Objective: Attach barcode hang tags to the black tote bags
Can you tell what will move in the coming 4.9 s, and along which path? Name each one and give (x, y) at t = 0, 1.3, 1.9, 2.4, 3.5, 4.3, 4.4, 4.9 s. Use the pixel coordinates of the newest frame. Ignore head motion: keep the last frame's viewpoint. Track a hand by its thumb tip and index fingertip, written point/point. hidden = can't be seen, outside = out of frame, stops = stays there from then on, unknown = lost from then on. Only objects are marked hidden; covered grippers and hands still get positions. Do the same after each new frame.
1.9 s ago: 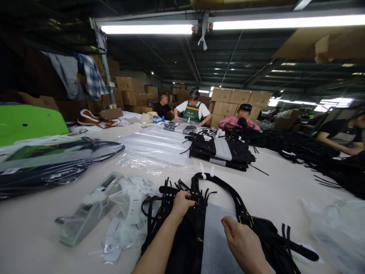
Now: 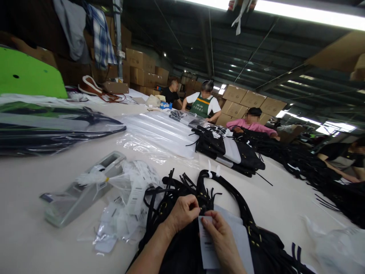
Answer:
rectangular barcode hang tag: (207, 242) (200, 238) (202, 235) (204, 238) (205, 241) stops
right hand: (204, 218)/(205, 216) (203, 218)/(202, 220) (212, 220)/(210, 220) (209, 213)/(209, 216) stops

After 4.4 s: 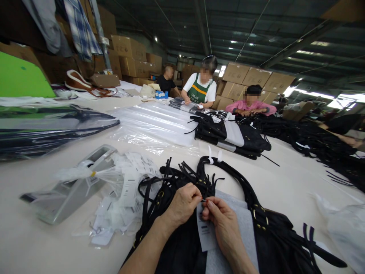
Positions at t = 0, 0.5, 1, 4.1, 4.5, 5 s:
black tote bag with white paper band: (222, 237) (222, 237) (222, 237) (216, 215) (217, 223) (228, 234)
left hand: (197, 196)/(200, 202) (197, 198)/(201, 203) (197, 201)/(203, 206) (188, 189)/(188, 189) (191, 187)/(192, 188) (196, 186)/(194, 176)
right hand: (209, 201)/(206, 202) (207, 201)/(205, 204) (208, 201)/(206, 205) (312, 253)/(304, 238) (323, 266)/(310, 242) (325, 262)/(302, 233)

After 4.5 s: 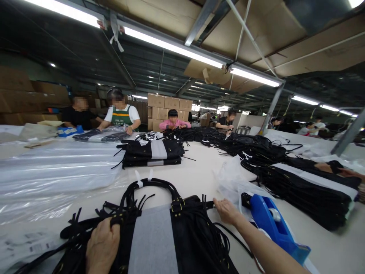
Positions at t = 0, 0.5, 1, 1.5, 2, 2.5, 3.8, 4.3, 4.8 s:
black tote bag with white paper band: (154, 242) (156, 245) (144, 252) (144, 252) (144, 252) (148, 247) (146, 249) (147, 250) (139, 253)
white rounded hang tag: hidden (195, 216) (144, 244) (157, 254) (144, 268) hidden (158, 232) (157, 230) (136, 246)
small clear plastic sleeve: hidden (197, 219) (144, 249) (159, 258) (145, 270) hidden (163, 232) (161, 230) (141, 247)
left hand: (113, 227)/(116, 227) (115, 222)/(114, 213) (124, 225)/(136, 215) (118, 229)/(126, 229) (117, 232)/(122, 230) (105, 229)/(114, 222) (112, 223)/(125, 212) (114, 220)/(115, 221) (99, 217)/(102, 222)
right hand: (219, 213)/(213, 202) (189, 213)/(185, 204) (137, 245)/(131, 229) (156, 258)/(149, 250) (114, 240)/(116, 242) (124, 222)/(127, 232) (126, 217)/(132, 221) (125, 218)/(129, 223) (123, 227)/(126, 226)

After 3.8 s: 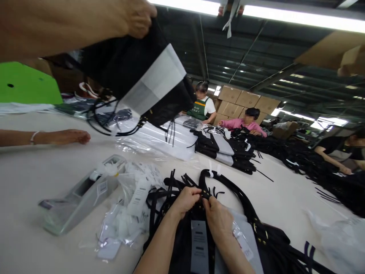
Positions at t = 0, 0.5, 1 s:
white rounded hang tag: (242, 242) (242, 239) (223, 239)
small clear plastic sleeve: (244, 245) (243, 241) (225, 242)
left hand: (199, 198)/(209, 195) (198, 195)/(200, 197) (196, 189)/(196, 193)
right hand: (205, 199)/(207, 205) (205, 200)/(206, 206) (207, 208)/(209, 209)

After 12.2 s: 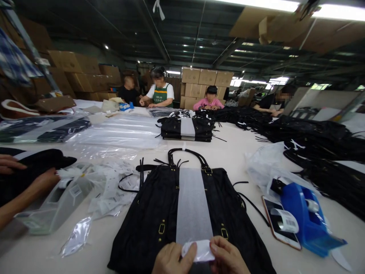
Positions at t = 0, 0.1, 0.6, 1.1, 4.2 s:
white rounded hang tag: (198, 250) (201, 253) (210, 247) stops
small clear plastic sleeve: (194, 251) (197, 253) (199, 246) (192, 245) (188, 245)
left hand: (185, 252)/(193, 246) (192, 253)/(199, 245) (198, 249)/(201, 241) (187, 245)/(192, 241) unknown
right hand: (213, 239)/(212, 251) (213, 246)/(217, 252) (225, 240)/(227, 246) (225, 238)/(226, 244) unknown

